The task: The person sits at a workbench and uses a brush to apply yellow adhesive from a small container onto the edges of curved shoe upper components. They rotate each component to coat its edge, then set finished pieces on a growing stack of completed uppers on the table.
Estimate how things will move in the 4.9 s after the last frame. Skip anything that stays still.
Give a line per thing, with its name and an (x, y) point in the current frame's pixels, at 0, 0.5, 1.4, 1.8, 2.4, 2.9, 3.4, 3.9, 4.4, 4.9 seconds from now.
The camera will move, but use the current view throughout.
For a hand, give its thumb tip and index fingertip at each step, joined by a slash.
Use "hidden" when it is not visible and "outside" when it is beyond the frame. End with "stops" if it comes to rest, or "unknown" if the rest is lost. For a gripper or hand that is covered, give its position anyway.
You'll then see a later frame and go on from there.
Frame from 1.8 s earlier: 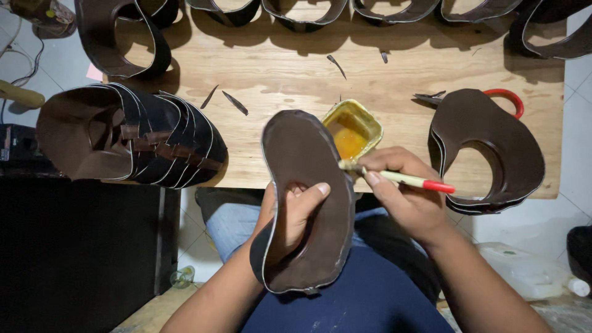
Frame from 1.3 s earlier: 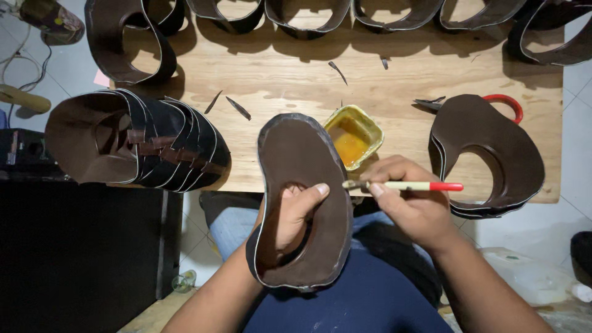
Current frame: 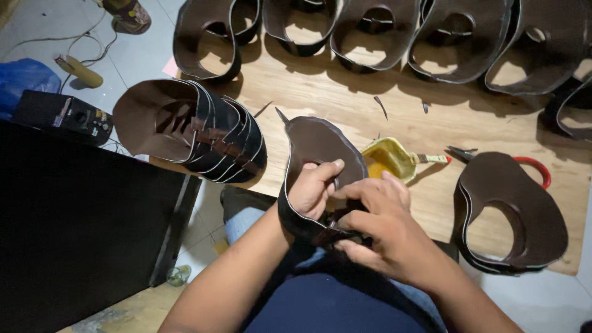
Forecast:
brown and black shoe upper: (322, 157) (298, 20) (286, 27) stops
brown and black shoe upper: (511, 196) (511, 196) (511, 196) (487, 186) (513, 172) (572, 138) (350, 175) (409, 242) (390, 228) (301, 180)
brown and black shoe upper: (504, 268) hidden hidden hidden (488, 235) (516, 219) (583, 154) stops
left hand: (340, 160)/(349, 166) (312, 151)/(313, 136) (309, 154)/(310, 141) (299, 151)/(297, 140) (291, 158)/(290, 149) (302, 163)/(305, 152) (337, 188)/(344, 188) (377, 298)/(402, 264) (331, 198)/(337, 174) (323, 196)/(322, 221)
right hand: (342, 252)/(342, 229) (316, 111)/(316, 102) (291, 113)/(301, 89) (486, 193)/(517, 179) (585, 221)/outside outside (429, 177)/(421, 184) (456, 185)/(419, 187) (439, 220)/(446, 182) (433, 165)/(424, 175)

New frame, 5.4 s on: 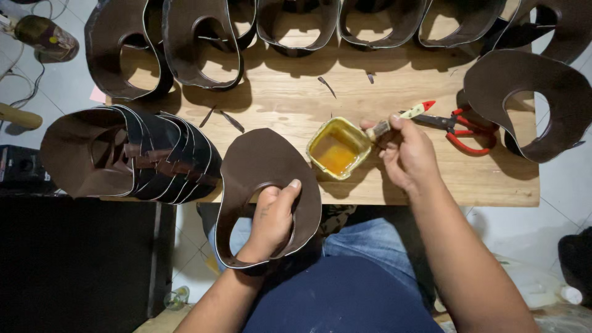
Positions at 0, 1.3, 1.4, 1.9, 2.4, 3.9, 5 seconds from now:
brown and black shoe upper: (268, 180) (278, 181) (274, 181) (286, 185) (287, 186) (299, 183) (298, 179)
cream brush with red-tipped handle: (398, 120) (359, 132) (367, 126) (334, 136) (354, 109) (389, 152) (380, 164)
left hand: (296, 184)/(300, 205) (305, 193)/(321, 200) (302, 191)/(319, 198) (311, 198)/(329, 184) (314, 198)/(331, 201) (323, 191)/(333, 193) (320, 189)/(327, 183)
right hand: (394, 114)/(382, 118) (359, 132)/(350, 124) (367, 121)/(358, 112) (335, 156)/(335, 144) (351, 114)/(344, 118) (366, 161)/(367, 153) (358, 176)/(357, 163)

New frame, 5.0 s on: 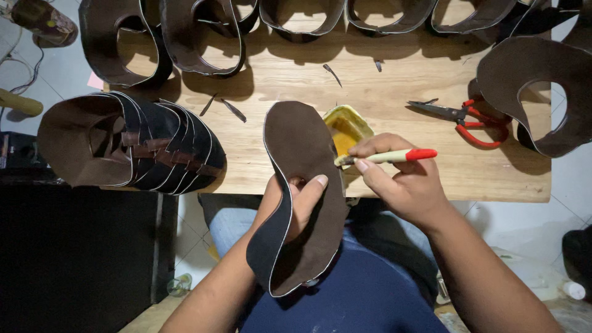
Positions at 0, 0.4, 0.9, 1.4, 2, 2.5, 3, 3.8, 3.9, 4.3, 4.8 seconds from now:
brown and black shoe upper: (301, 171) (290, 169) (278, 164) (274, 159) (277, 157) (277, 157) (277, 160) (273, 157) (275, 158) (254, 215) (253, 172)
cream brush with red-tipped handle: (387, 157) (391, 174) (402, 181) (391, 171) (381, 177) (373, 194) (373, 191) (357, 196) (355, 201) (364, 132) (393, 136)
left hand: (323, 181)/(330, 176) (312, 171)/(318, 166) (298, 155)/(312, 161) (316, 174)/(316, 174) (317, 178)/(313, 181) (308, 172)/(301, 177) (303, 166)/(307, 159) (304, 163)/(303, 173) (300, 165)/(303, 165) (296, 201)/(303, 195) (294, 192)/(299, 174)
right hand: (362, 169)/(361, 156) (367, 184)/(365, 175) (377, 180)/(380, 164) (382, 171)/(374, 153) (366, 180)/(362, 168) (355, 196)/(355, 189) (353, 191)/(353, 177) (341, 197)/(340, 183) (340, 201)/(339, 190) (350, 139)/(355, 129) (378, 142)/(375, 138)

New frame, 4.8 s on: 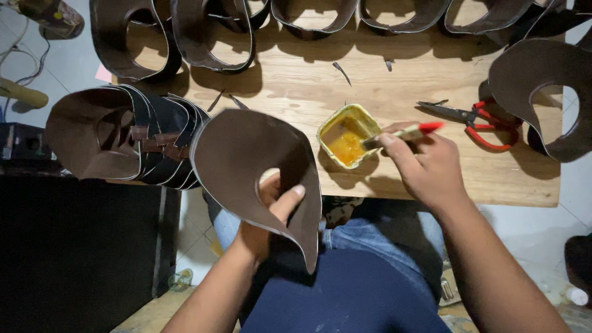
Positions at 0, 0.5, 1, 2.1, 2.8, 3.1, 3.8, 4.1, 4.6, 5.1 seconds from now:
brown and black shoe upper: (259, 168) (277, 138) (302, 146) (310, 183) (277, 162) (280, 168) (274, 188) (260, 162) (275, 160) (278, 169)
cream brush with red-tipped handle: (401, 136) (385, 150) (371, 155) (367, 161) (387, 156) (374, 168) (375, 155) (362, 130) (396, 142) (371, 153)
left hand: (300, 190)/(305, 172) (319, 167)/(327, 162) (321, 167)/(328, 165) (319, 166)/(325, 167) (317, 174)/(317, 151) (322, 173)/(324, 153) (313, 164)/(317, 157) (314, 177)/(313, 159) (321, 170)/(326, 154) (325, 176)/(327, 155)
right hand: (386, 142)/(383, 138) (365, 159)/(366, 150) (355, 164)/(357, 157) (349, 174)/(354, 163) (365, 168)/(366, 157) (353, 175)/(357, 167) (357, 168)/(357, 161) (350, 137)/(355, 129) (374, 154)/(372, 149) (353, 164)/(356, 153)

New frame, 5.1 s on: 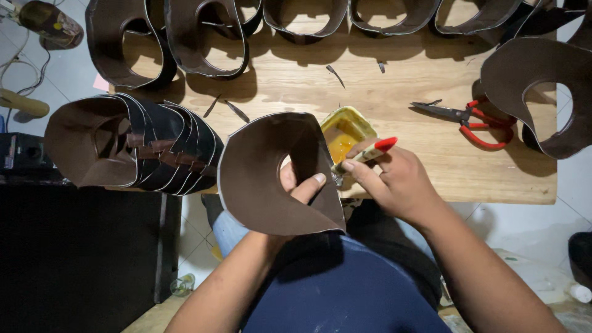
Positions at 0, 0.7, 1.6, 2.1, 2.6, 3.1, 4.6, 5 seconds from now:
brown and black shoe upper: (276, 172) (292, 185) (310, 204) (275, 188) (289, 220) (329, 196) (299, 198) (306, 206)
cream brush with red-tipped handle: (366, 154) (362, 166) (360, 160) (362, 167) (375, 168) (363, 132) (385, 157) (375, 157)
left hand: (322, 179)/(323, 158) (324, 176)/(330, 153) (326, 180)/(326, 147) (319, 176)/(314, 151) (314, 170)/(312, 153) (295, 152)/(285, 132) (316, 156)/(318, 154) (321, 159)/(325, 160)
right hand: (349, 166)/(352, 155) (349, 180)/(351, 171) (345, 173)/(350, 165) (346, 186)/(351, 174) (357, 177)/(358, 169) (351, 141)/(353, 128) (363, 166)/(363, 161) (354, 160)/(357, 147)

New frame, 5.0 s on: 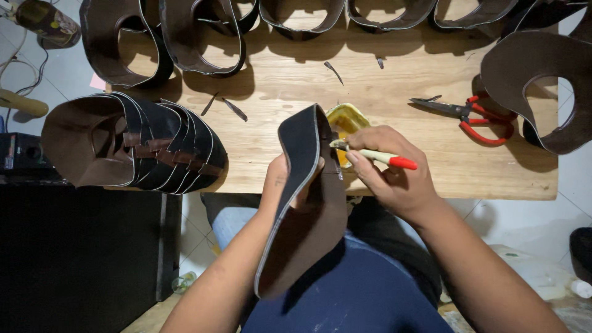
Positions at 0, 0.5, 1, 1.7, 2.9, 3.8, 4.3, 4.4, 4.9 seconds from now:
brown and black shoe upper: (305, 203) (299, 205) (296, 218) (303, 207) (303, 207) (292, 189) (312, 181) stops
cream brush with red-tipped handle: (374, 154) (370, 166) (383, 156) (379, 164) (377, 165) (376, 125) (394, 150) (398, 148) (393, 151)
left hand: (320, 157)/(324, 158) (313, 156)/(315, 159) (308, 158)/(308, 144) (311, 153)/(318, 155) (320, 181)/(321, 159) (305, 178)/(310, 163) (323, 167)/(327, 152) (324, 167)/(329, 155) (323, 162)/(326, 151)
right hand: (353, 157)/(355, 144) (353, 174)/(352, 167) (362, 166)/(364, 160) (361, 171)/(358, 162) (358, 173)/(355, 168) (361, 132)/(364, 119) (373, 154)/(374, 147) (378, 153)/(376, 145) (372, 156)/(370, 154)

